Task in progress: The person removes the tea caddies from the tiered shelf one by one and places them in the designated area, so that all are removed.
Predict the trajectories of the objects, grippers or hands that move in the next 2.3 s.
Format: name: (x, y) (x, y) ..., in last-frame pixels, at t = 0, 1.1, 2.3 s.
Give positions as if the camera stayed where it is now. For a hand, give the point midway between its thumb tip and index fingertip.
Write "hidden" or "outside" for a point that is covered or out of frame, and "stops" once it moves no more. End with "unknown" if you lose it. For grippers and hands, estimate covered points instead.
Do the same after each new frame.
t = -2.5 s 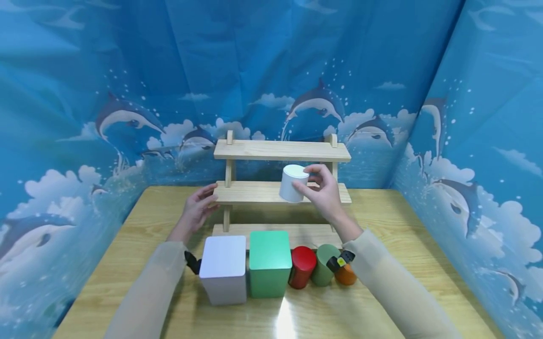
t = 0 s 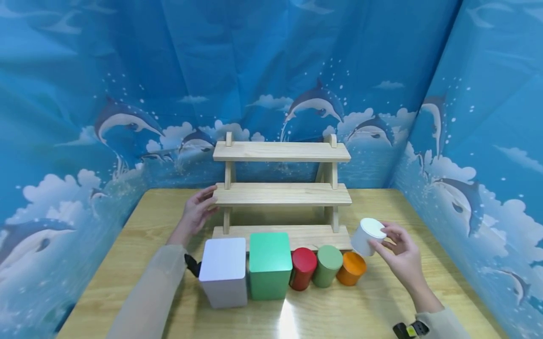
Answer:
white cylindrical tea caddy: (368, 236) (380, 259) (375, 265)
right hand: (377, 238) (387, 260) (380, 268)

